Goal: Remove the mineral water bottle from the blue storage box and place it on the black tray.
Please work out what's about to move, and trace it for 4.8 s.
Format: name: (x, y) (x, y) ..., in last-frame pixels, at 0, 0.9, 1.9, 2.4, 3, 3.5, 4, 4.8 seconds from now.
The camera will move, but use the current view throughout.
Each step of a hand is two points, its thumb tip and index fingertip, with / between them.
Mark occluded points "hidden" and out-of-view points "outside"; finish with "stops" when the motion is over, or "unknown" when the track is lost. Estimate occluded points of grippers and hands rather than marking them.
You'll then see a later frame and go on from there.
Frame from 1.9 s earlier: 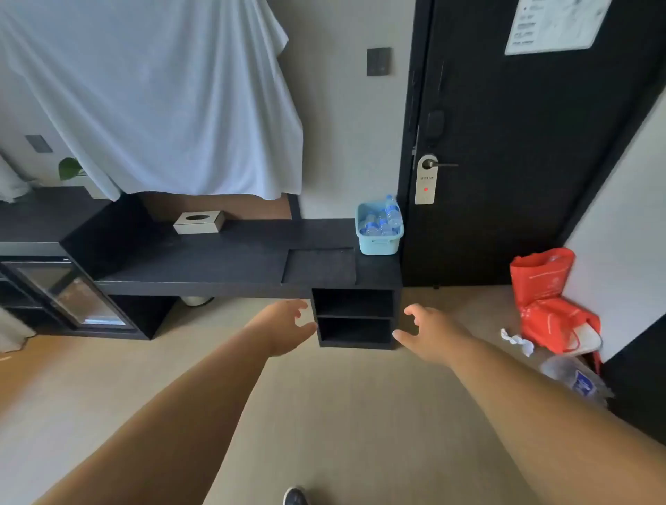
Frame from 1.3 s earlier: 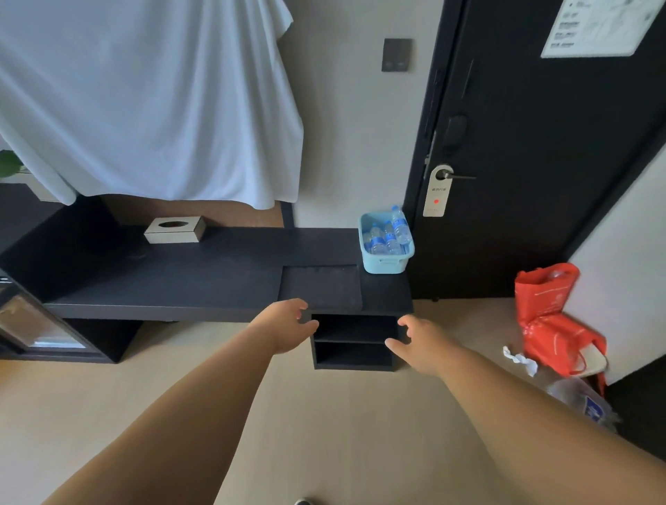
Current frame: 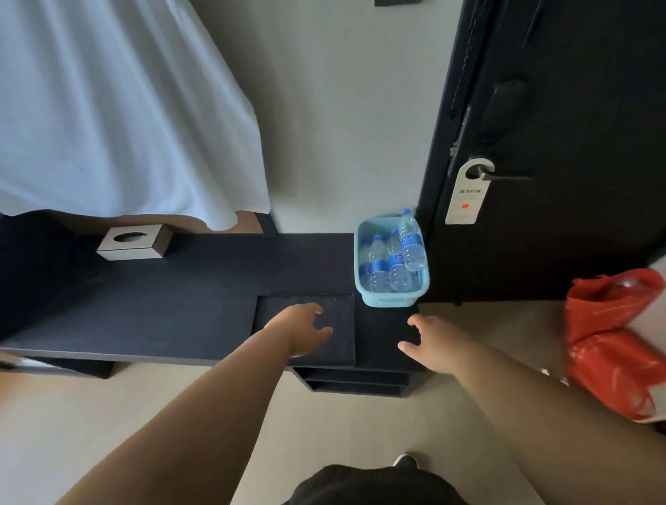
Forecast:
water bottle with blue label: (379, 266) (379, 266) (379, 266) (379, 263) (380, 261) (345, 255) (275, 299) (264, 322)
water bottle with blue label: (411, 241) (411, 241) (411, 241) (410, 239) (409, 249) (388, 245) (324, 276) (294, 323)
left hand: (330, 328)/(318, 308) (338, 260)/(332, 252) (377, 253)/(370, 256) (385, 266)/(366, 265) (388, 261)/(374, 268) (353, 254)/(339, 261) (283, 299)/(268, 303) (270, 325)/(256, 326)
right hand: (399, 340)/(410, 317) (390, 273)/(403, 265) (409, 246)/(419, 247) (401, 242)/(423, 240) (399, 251)/(415, 253) (378, 248)/(393, 250) (317, 283)/(329, 283) (283, 329)/(299, 330)

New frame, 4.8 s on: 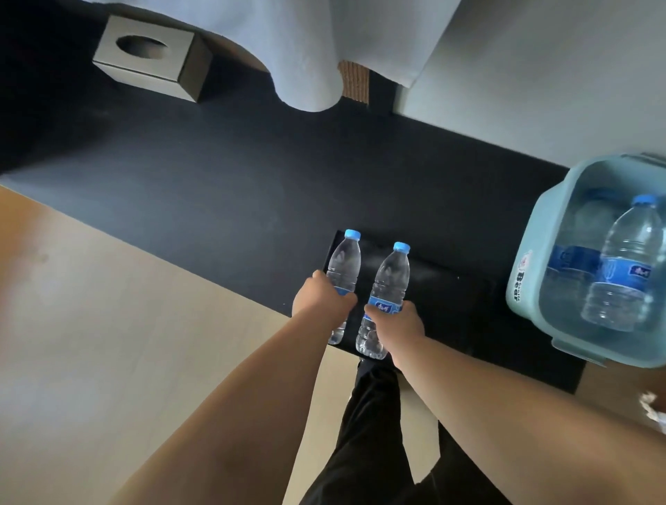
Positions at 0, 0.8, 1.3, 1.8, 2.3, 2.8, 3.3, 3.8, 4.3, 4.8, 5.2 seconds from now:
water bottle with blue label: (385, 301) (374, 293) stops
water bottle with blue label: (570, 255) (570, 255) (570, 255) (570, 255) (570, 255) (558, 245) (560, 244) (593, 251) (611, 252) (458, 275) (402, 302)
water bottle with blue label: (625, 266) (625, 266) (625, 266) (625, 266) (618, 262) (609, 262) (612, 262) (612, 273) (629, 273) (511, 278) (447, 311)
left hand: (348, 297)/(326, 285) (374, 264)/(345, 257) (552, 255)/(526, 232) (615, 277)/(598, 264) (584, 270)/(541, 257) (567, 256)/(527, 248) (565, 253)/(537, 251) (607, 266)/(575, 263) (634, 272)/(585, 261) (477, 288)/(441, 281) (416, 310)/(383, 299)
right hand: (366, 306)/(387, 308) (426, 273)/(449, 260) (634, 282)/(642, 271) (665, 296)/outside (610, 264)/(642, 259) (595, 256)/(630, 262) (607, 257)/(633, 265) (614, 267)/(636, 273) (638, 272)/(653, 276) (515, 279)/(529, 281) (439, 308)/(457, 312)

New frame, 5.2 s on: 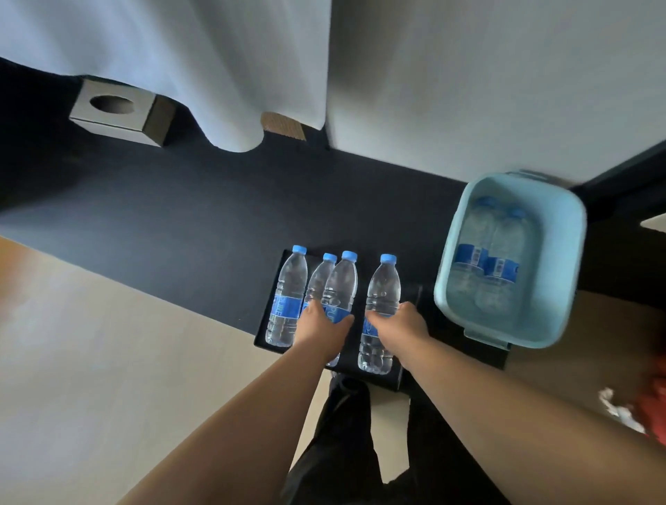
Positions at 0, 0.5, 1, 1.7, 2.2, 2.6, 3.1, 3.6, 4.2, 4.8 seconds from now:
water bottle with blue label: (381, 314) (378, 321) (371, 321) (366, 312) stops
water bottle with blue label: (471, 252) (471, 252) (471, 252) (471, 252) (471, 252) (471, 252) (467, 251) (474, 252) (488, 257) (425, 278)
water bottle with blue label: (503, 263) (503, 263) (503, 263) (503, 263) (503, 263) (503, 263) (490, 266) (495, 267) (514, 272) (459, 292)
left hand: (349, 314)/(323, 308) (355, 321)/(325, 311) (353, 319)/(325, 317) (393, 284)/(380, 277) (489, 276)/(477, 263) (488, 274)/(475, 262) (479, 260)/(456, 256) (487, 256)/(465, 256) (512, 260)/(476, 259) (450, 290)/(410, 278)
right hand: (367, 311)/(385, 314) (364, 319)/(382, 320) (360, 321)/(384, 321) (426, 300)/(442, 291) (514, 293)/(528, 271) (513, 286)/(522, 272) (490, 265)/(512, 272) (487, 259)/(503, 268) (510, 261)/(530, 274) (446, 291)/(478, 295)

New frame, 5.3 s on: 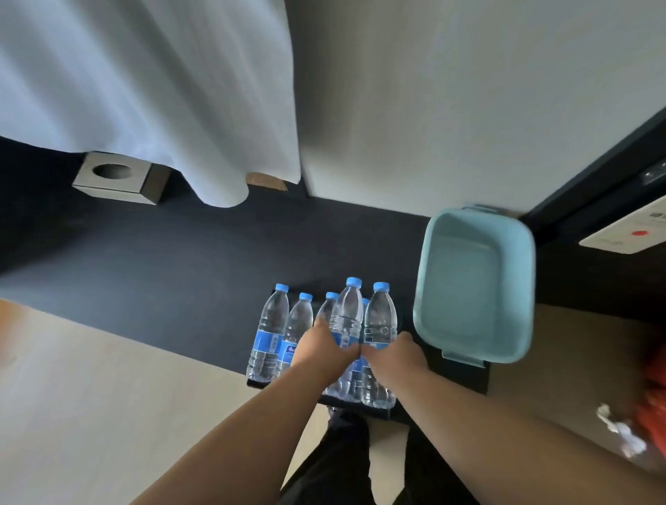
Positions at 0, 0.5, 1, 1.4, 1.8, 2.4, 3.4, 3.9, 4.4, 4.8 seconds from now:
water bottle with blue label: (344, 337) (340, 349) (337, 343) (336, 342) (336, 343) (360, 352) (365, 354) stops
left hand: (357, 344)/(327, 324) (349, 357)/(322, 343) (347, 352)/(318, 336) (349, 351)/(318, 336) (345, 351)/(320, 336) (369, 362)/(339, 340) (300, 353)/(285, 330) (273, 356)/(258, 344) (287, 335)/(266, 345) (287, 329)/(261, 335)
right hand: (360, 345)/(397, 341) (366, 355)/(394, 354) (366, 357)/(391, 356) (365, 357)/(388, 361) (368, 358)/(385, 364) (382, 360)/(388, 370) (362, 358)/(390, 357) (352, 356)/(391, 346) (352, 351)/(391, 354) (361, 335)/(383, 351)

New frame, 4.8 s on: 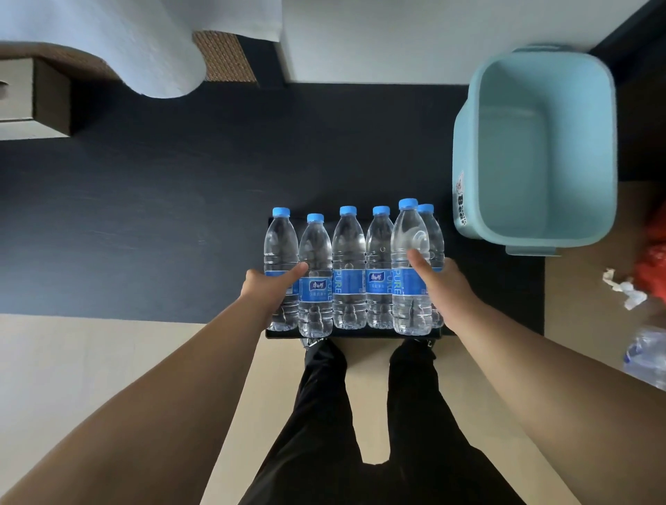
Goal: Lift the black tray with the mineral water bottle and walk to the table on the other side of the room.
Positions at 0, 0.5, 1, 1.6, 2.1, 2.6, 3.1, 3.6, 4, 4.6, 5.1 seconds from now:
black tray: (354, 279) (354, 279) (329, 274) (290, 250) (292, 278) (232, 331) (73, 436) outside outside outside outside
water bottle with blue label: (281, 271) (281, 271) (234, 270) (154, 249) (151, 318) (105, 410) outside outside outside outside outside
water bottle with blue label: (315, 278) (315, 278) (281, 277) (220, 257) (220, 305) (169, 377) (18, 498) outside outside outside outside
water bottle with blue label: (349, 271) (349, 271) (322, 264) (276, 239) (271, 270) (202, 334) (27, 454) outside outside outside outside
water bottle with blue label: (380, 270) (380, 270) (361, 261) (333, 230) (325, 243) (251, 290) (78, 393) outside outside outside outside
water bottle with blue label: (410, 270) (410, 270) (399, 262) (380, 237) (376, 239) (281, 285) (41, 416) outside outside outside outside
water bottle with blue label: (433, 267) (433, 267) (427, 258) (421, 229) (417, 220) (313, 255) (58, 380) outside outside outside outside
left hand: (305, 263)/(271, 277) (301, 272)/(270, 276) (266, 267)/(221, 268) (187, 248)/(141, 240) (180, 308)/(135, 309) (116, 404)/(79, 423) outside outside outside outside outside
right hand: (411, 248)/(423, 263) (400, 260)/(417, 262) (393, 247)/(420, 235) (377, 213)/(421, 185) (367, 218)/(399, 177) (238, 274)/(301, 204) outside/(85, 299) outside outside outside outside

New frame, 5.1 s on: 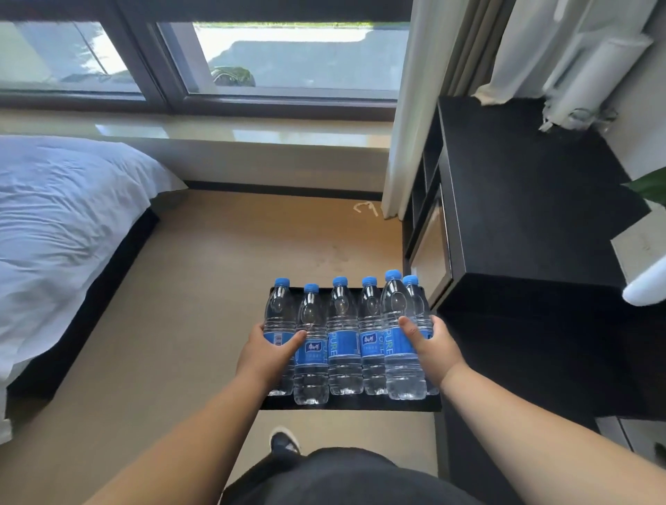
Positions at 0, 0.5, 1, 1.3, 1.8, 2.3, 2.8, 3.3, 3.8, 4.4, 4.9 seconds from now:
black tray: (350, 348) (332, 278) (309, 226) (316, 207) (364, 164) (419, 138) (465, 127) (485, 142) (495, 153) (490, 156) (486, 157)
water bottle with blue label: (280, 336) (276, 266) (264, 212) (273, 194) (323, 153) (381, 125) (444, 105) (485, 112) (497, 121) (491, 124) (487, 125)
water bottle with blue label: (311, 346) (301, 275) (283, 221) (291, 202) (341, 161) (397, 133) (451, 117) (484, 126) (494, 137) (489, 139) (485, 140)
water bottle with blue label: (343, 337) (328, 269) (306, 218) (314, 199) (363, 158) (419, 133) (468, 124) (494, 138) (503, 149) (499, 152) (495, 153)
water bottle with blue label: (373, 337) (352, 270) (327, 221) (334, 203) (381, 161) (437, 138) (480, 136) (498, 155) (506, 168) (502, 170) (498, 171)
water bottle with blue label: (401, 336) (375, 268) (346, 220) (352, 201) (399, 159) (455, 137) (495, 141) (507, 165) (513, 179) (511, 180) (506, 182)
water bottle with blue label: (423, 334) (392, 265) (360, 218) (366, 198) (413, 156) (469, 134) (505, 142) (512, 171) (517, 186) (514, 187) (509, 189)
left hand: (305, 331)/(272, 322) (295, 260)/(270, 255) (279, 206)/(262, 204) (289, 188)/(271, 185) (340, 145)/(322, 147) (399, 115)/(383, 118) (457, 102)/(447, 101) (492, 116)/(488, 117) (505, 128)/(492, 137) (499, 132)/(482, 135) (496, 131)/(481, 133)
right hand: (402, 314)/(417, 315) (373, 245)/(395, 259) (345, 197)/(370, 218) (351, 176)/(376, 203) (403, 139)/(415, 162) (460, 127)/(470, 144) (505, 130)/(507, 151) (525, 141)/(517, 179) (536, 149)/(525, 191) (536, 151)/(524, 195) (527, 163)/(520, 202)

